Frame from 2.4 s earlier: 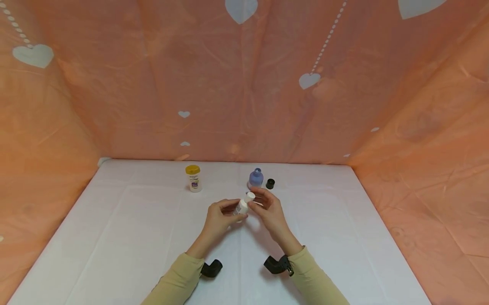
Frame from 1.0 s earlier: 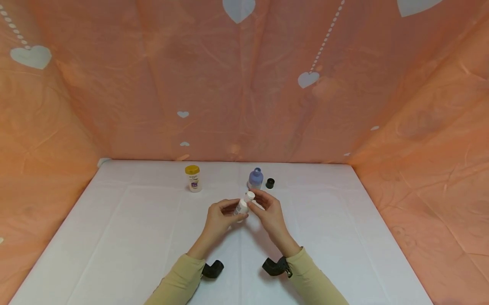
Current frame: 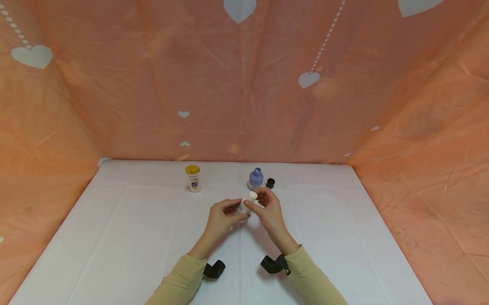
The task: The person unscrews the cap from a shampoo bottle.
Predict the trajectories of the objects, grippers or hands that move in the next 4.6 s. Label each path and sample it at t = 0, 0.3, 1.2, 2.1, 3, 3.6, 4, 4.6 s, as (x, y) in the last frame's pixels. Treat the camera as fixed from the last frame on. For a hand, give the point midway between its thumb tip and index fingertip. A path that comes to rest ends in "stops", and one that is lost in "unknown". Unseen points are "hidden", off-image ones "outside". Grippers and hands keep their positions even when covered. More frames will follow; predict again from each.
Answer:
white screw cap: (253, 196) (252, 196) (251, 195) (252, 195) (251, 195) (258, 190) (264, 191) (274, 194)
right hand: (246, 198) (246, 198) (244, 196) (247, 198) (246, 196) (253, 189) (260, 191) (269, 192)

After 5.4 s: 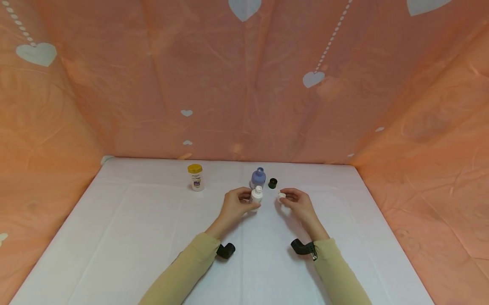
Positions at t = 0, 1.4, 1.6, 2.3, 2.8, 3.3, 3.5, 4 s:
left hand: (255, 199) (257, 194) (256, 195) (238, 204) (214, 205) (191, 196) (186, 194) (185, 187)
right hand: (277, 195) (273, 194) (275, 195) (283, 202) (266, 194) (238, 186) (229, 185) (215, 181)

